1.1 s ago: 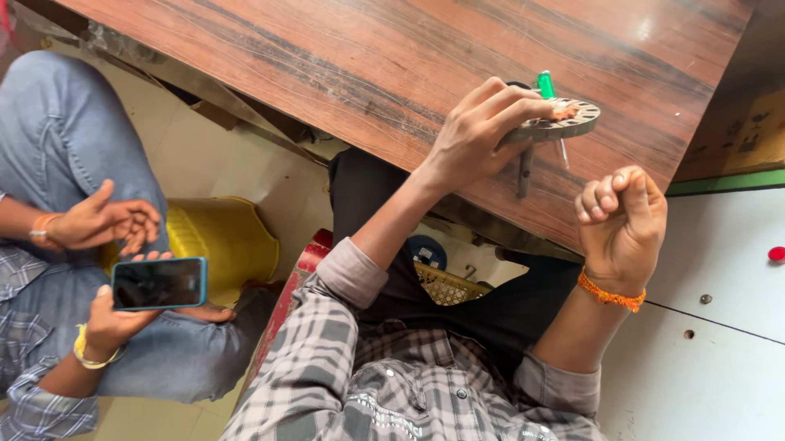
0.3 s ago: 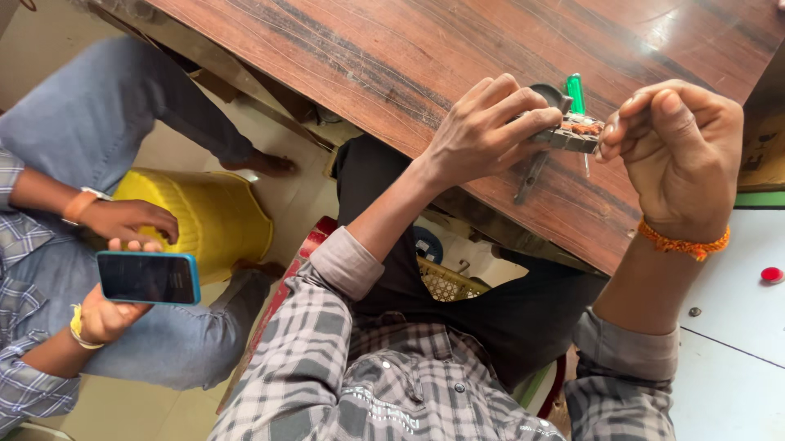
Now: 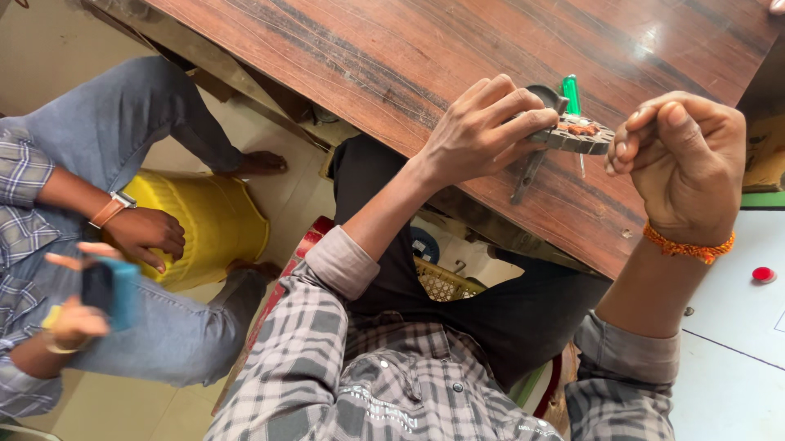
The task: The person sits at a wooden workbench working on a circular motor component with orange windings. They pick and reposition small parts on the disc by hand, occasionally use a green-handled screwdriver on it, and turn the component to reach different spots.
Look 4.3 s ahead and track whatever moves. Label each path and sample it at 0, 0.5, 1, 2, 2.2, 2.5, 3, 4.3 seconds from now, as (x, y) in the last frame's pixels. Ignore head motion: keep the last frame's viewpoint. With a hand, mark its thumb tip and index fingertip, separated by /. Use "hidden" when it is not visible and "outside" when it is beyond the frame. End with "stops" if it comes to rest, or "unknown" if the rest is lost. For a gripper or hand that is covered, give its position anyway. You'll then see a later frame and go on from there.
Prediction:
left hand: (539, 147)/(551, 115) (551, 144)/(560, 110) (564, 113)/(567, 101) (558, 149)/(579, 99) (555, 151)/(574, 112) (549, 156)/(566, 120) (535, 151)/(545, 124) (548, 153)/(560, 121)
right hand: (677, 104)/(636, 133) (678, 12)/(661, 49) (669, 16)/(650, 53) (608, 205)/(587, 212) (640, 219)/(621, 214) (657, 213)/(641, 225) (665, 225)/(653, 216) (604, 166)/(574, 162)

